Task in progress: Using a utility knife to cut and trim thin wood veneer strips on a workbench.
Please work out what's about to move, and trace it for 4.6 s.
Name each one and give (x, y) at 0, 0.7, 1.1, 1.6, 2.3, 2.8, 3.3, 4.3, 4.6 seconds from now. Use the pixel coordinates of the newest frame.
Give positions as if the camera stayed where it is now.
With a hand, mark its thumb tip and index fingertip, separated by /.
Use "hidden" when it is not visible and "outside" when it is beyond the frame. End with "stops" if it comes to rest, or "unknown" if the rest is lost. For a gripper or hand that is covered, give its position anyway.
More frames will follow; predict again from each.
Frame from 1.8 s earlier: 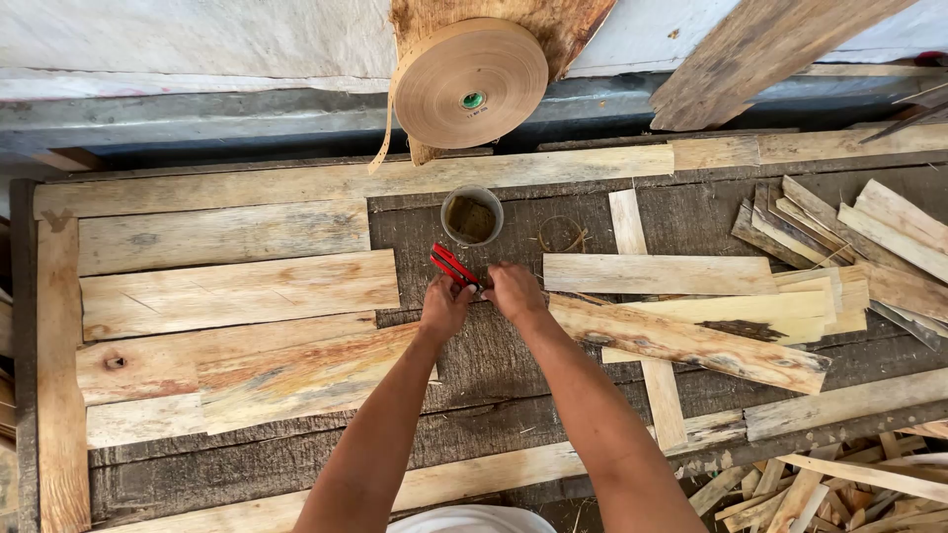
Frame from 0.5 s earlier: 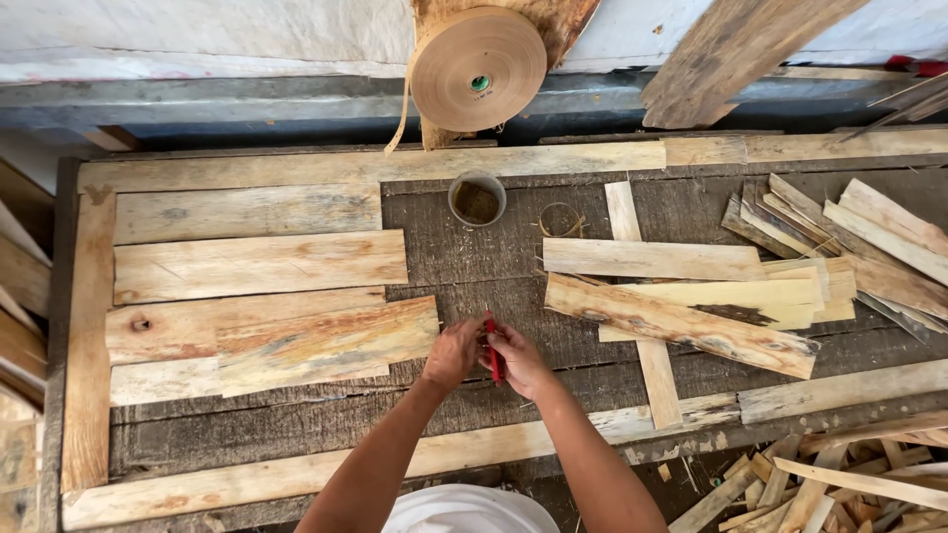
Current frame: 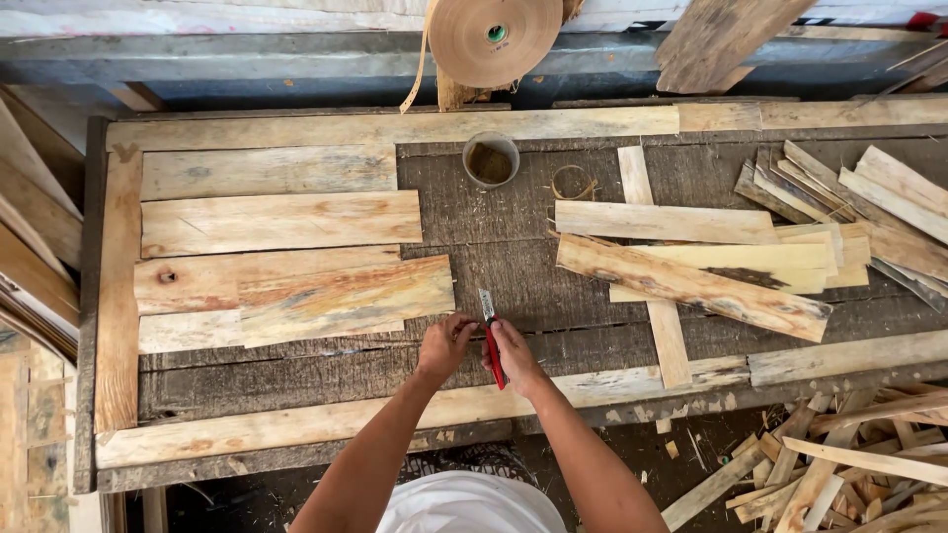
red utility knife: (492, 341) (464, 319) (459, 299) (458, 288) (458, 273) (474, 275) (484, 374) (477, 492) (511, 485)
left hand: (474, 324)/(474, 321) (430, 341)/(432, 312) (438, 326)/(443, 291) (427, 332)/(443, 291) (431, 324)/(440, 293) (431, 325)/(437, 296) (425, 379)/(428, 364) (414, 441)/(417, 427) (443, 451)/(445, 415)
right hand: (496, 324)/(486, 332) (466, 339)/(477, 307) (461, 328)/(472, 290) (463, 328)/(466, 292) (451, 283)/(462, 277) (461, 275)/(460, 285) (480, 362)/(476, 365) (468, 475)/(471, 485) (505, 466)/(506, 479)

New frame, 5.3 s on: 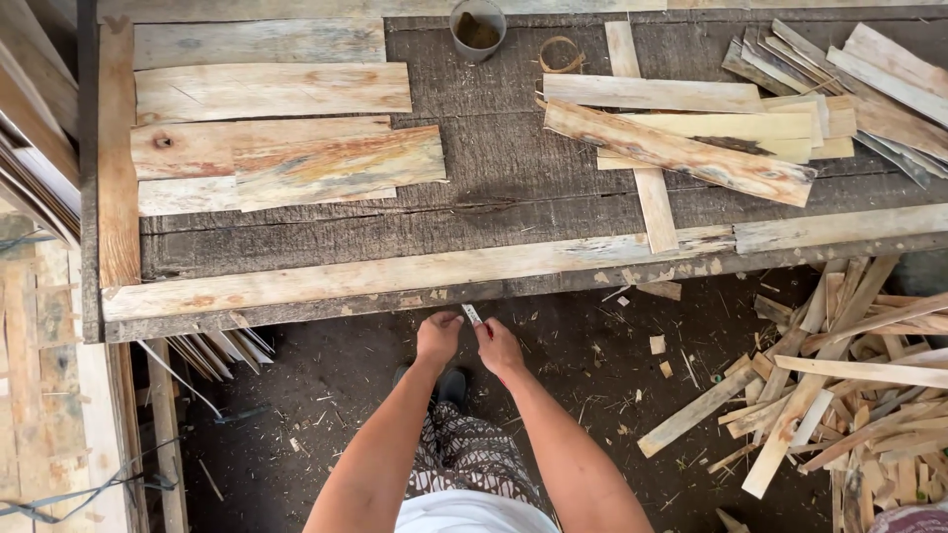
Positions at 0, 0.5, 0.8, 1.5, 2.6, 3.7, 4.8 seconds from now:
right hand: (476, 321)/(482, 336) (469, 325)/(471, 338) (469, 325)/(471, 339) (468, 323)/(471, 336) (462, 317)/(460, 319) stops

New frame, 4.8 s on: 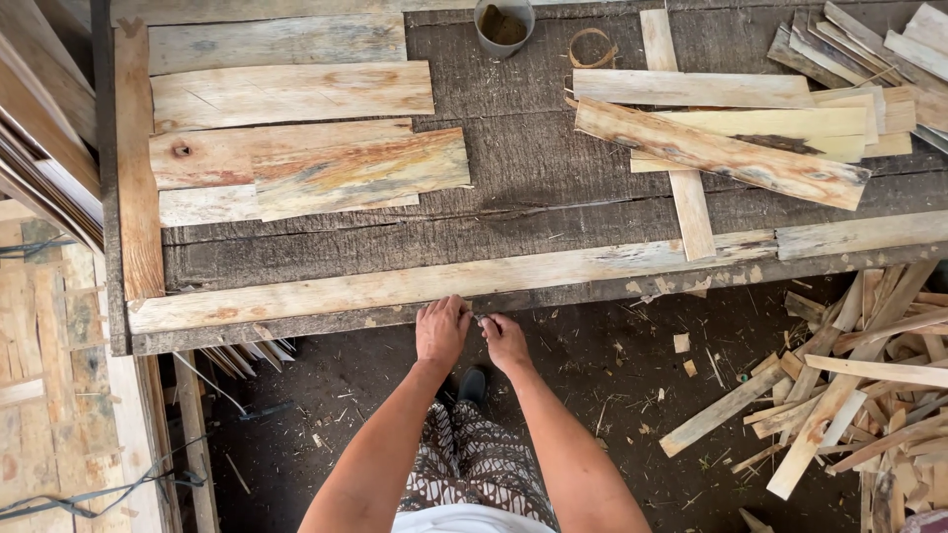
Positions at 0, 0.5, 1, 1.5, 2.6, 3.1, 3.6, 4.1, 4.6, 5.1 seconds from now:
red utility knife: (486, 326) (488, 326) (492, 331) (494, 330) (505, 364) (484, 330) (464, 265) (463, 233) (485, 197) (474, 180)
wide veneer strip with orange and grey streaks: (363, 175) (363, 175) (363, 175) (363, 175) (363, 175) (363, 175) (363, 175) (363, 175) (363, 175) (343, 184)
left hand: (470, 313)/(462, 310) (469, 310)/(460, 309) (465, 305)/(456, 304) (464, 303)/(454, 303) (461, 299)/(452, 298) (483, 324)/(479, 319) (462, 258)/(461, 258) (453, 242)/(449, 229) (402, 218)/(392, 213) (357, 222)/(347, 192)
right hand: (483, 319)/(481, 325) (484, 318)/(481, 319) (485, 320)/(482, 321) (481, 326)/(481, 324) (496, 335)/(493, 329) (490, 288)/(485, 287) (470, 269)/(465, 267) (462, 245)/(466, 239) (479, 206)/(501, 196) (459, 185)/(469, 164)

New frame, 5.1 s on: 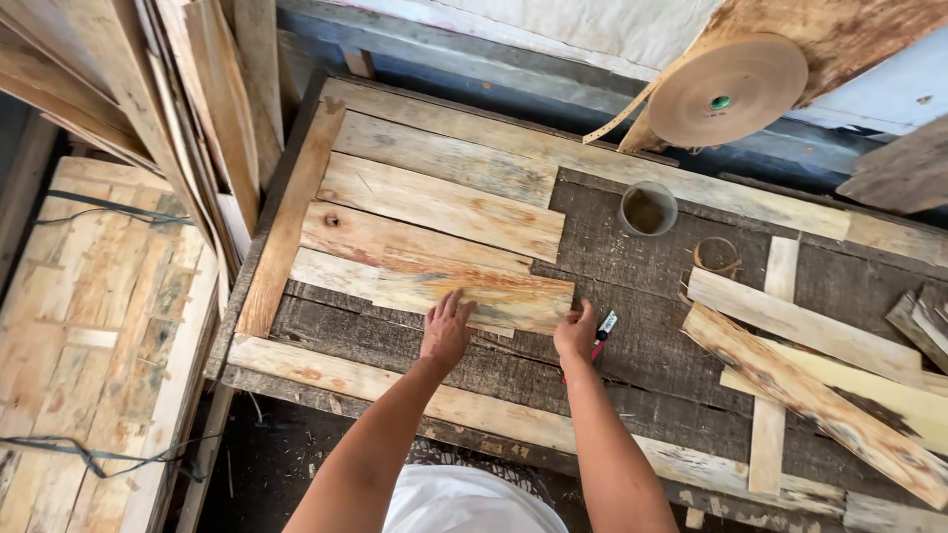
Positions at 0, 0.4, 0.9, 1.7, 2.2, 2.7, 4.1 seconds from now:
wide veneer strip with orange and grey streaks: (474, 298) (478, 298) (453, 335) (397, 329) (388, 327) stops
left hand: (471, 330)/(472, 300) (482, 327)/(474, 300) (493, 380)/(508, 316) (437, 373)/(443, 308) (427, 370)/(433, 309) (422, 367)/(431, 309) (416, 350)/(428, 311)
right hand: (568, 317)/(583, 298) (570, 315)/(573, 315) (552, 343)/(552, 343) (489, 349)/(492, 344) (483, 349)/(486, 346) (477, 352)/(483, 349) (479, 360)/(495, 353)

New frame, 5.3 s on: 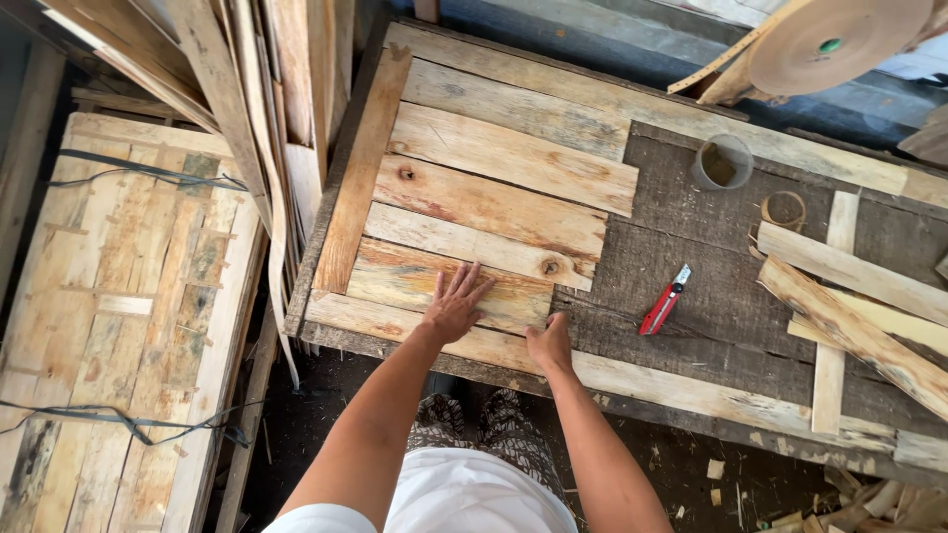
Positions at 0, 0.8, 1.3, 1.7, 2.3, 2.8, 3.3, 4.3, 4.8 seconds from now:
red utility knife: (664, 302) (664, 302) (664, 302) (664, 302) (664, 302) (664, 302) (678, 311) (650, 286) (629, 265)
left hand: (483, 314)/(493, 277) (485, 314)/(497, 278) (484, 314)/(498, 279) (483, 315)/(496, 280) (499, 311)/(493, 283) (508, 317)/(500, 273) (557, 290)/(549, 252) stops
right hand: (527, 326)/(549, 323) (529, 329)/(554, 323) (531, 334)/(550, 326) (546, 334)/(555, 329) (533, 342)/(548, 332) (572, 331)/(578, 329) (671, 319)/(699, 316) (637, 293)/(641, 293) (611, 267)/(611, 265)

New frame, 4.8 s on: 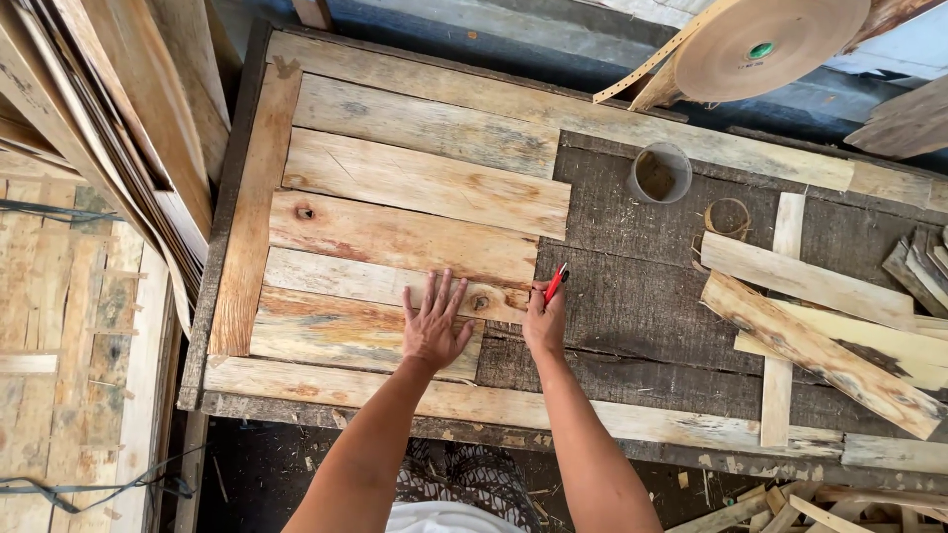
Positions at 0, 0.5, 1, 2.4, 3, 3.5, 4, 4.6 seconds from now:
red utility knife: (554, 287) (558, 318) (549, 325) (512, 335) (513, 334) (514, 334) (500, 331) (498, 329)
left hand: (474, 320)/(462, 276) (475, 322)/(472, 284) (475, 324)/(478, 290) (464, 318)/(464, 284) (472, 320)/(476, 289) stops
right hand: (537, 289)/(538, 286) (548, 319)/(550, 308) (534, 328)/(539, 322) (504, 350)/(529, 321) (504, 349)/(530, 317) (506, 349)/(529, 316) (495, 350)/(517, 310) (492, 347)/(514, 311)

